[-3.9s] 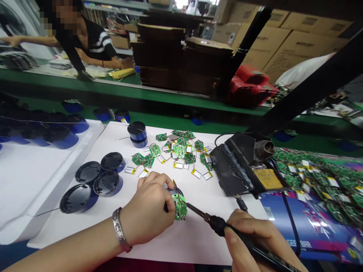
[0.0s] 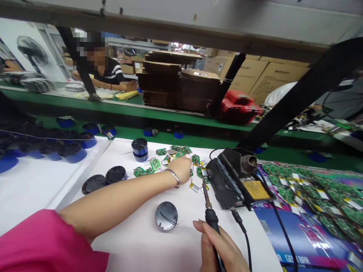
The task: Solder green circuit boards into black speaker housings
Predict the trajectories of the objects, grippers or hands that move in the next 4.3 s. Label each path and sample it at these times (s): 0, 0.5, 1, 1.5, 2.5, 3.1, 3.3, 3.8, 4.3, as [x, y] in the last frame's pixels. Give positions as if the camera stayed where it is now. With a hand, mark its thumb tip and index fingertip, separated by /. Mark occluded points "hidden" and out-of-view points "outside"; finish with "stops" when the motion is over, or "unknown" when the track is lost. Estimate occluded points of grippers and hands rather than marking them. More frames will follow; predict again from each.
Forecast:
black soldering iron: hidden [217, 221] [222, 214] [211, 209] [190, 228] [196, 222] stops
green circuit board with battery: hidden [192, 174] [193, 190] [193, 190] [173, 216] stops
left hand: [191, 172]/[189, 166] [195, 174]/[193, 169] [191, 190]/[200, 182] [173, 230]/[174, 221] [170, 214]/[174, 219] [171, 215]/[175, 221] [171, 215]/[175, 220] [171, 215]/[176, 220] [171, 211]/[175, 218]

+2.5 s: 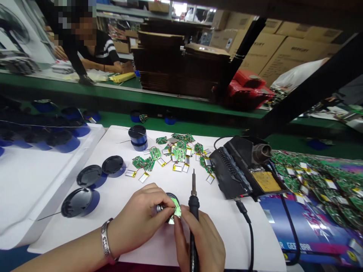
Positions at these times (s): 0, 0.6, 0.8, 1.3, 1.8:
black soldering iron: [194, 223] [202, 218] stops
right hand: [180, 220]/[182, 210] [185, 209]/[188, 200] stops

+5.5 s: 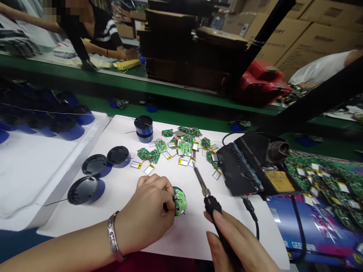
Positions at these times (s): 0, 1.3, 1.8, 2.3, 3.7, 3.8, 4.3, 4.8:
black soldering iron: [220, 223] [229, 217] [228, 225] [228, 234] [231, 214] [223, 209] [203, 217] [204, 218]
left hand: [166, 209]/[173, 219] [165, 209]/[171, 216] [165, 211]/[170, 218] [165, 211]/[170, 218] [165, 211]/[170, 218] [165, 211]/[171, 218] [167, 209]/[171, 217] [176, 211]/[178, 199]
right hand: [210, 230]/[202, 211] [224, 215]/[225, 207] unknown

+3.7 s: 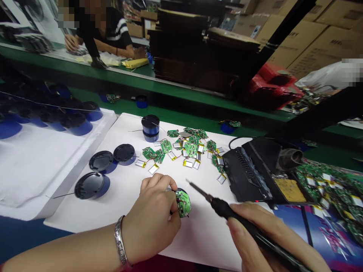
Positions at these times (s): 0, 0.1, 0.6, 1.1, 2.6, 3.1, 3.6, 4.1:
black soldering iron: [241, 222] [233, 216] [209, 222] [210, 223] [222, 183] [215, 181] [212, 177] [210, 176]
round black and blue speaker housing: [179, 202] [179, 202] [179, 202] [180, 203] [162, 101] stops
green circuit board with battery: [183, 203] [183, 203] [183, 203] [182, 205] [168, 104] stops
left hand: [169, 212]/[175, 220] [170, 212]/[175, 220] [172, 210]/[176, 219] [180, 213]/[183, 201] [148, 138]/[146, 127] [107, 147]/[104, 134] [106, 150]/[103, 139] [98, 178]/[93, 162]
right hand: [232, 217]/[231, 206] [225, 215]/[223, 202] [202, 221]/[195, 208] [203, 224]/[199, 210] [214, 166]/[210, 164] [206, 165]/[202, 164] [202, 164]/[201, 161] [201, 165]/[202, 162]

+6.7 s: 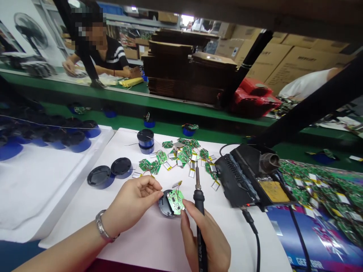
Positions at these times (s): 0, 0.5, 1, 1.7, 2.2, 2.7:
left hand: [165, 191]/[162, 191] [175, 204]/[174, 206] [175, 207]/[177, 210] [174, 209]/[175, 215] [174, 207]/[175, 212] [177, 204]/[178, 213]
right hand: [187, 215]/[186, 205] [186, 213]/[184, 202] [186, 210]/[187, 198] [184, 210]/[185, 198] [186, 210]/[186, 198] [189, 211]/[191, 200]

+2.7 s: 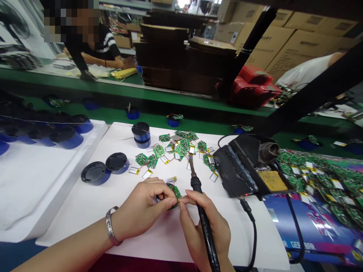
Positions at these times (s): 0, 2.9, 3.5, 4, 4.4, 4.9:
black soldering iron: [201, 210] [209, 213] [190, 214] [192, 212] [221, 207] [223, 212]
left hand: [174, 197]/[175, 206] [164, 203]/[168, 211] [165, 201]/[168, 211] [162, 201]/[166, 208] stops
right hand: [186, 204]/[188, 193] [199, 212]/[196, 194] [184, 208]/[178, 196] [186, 208]/[185, 193] [208, 201]/[208, 193] [205, 200]/[212, 208]

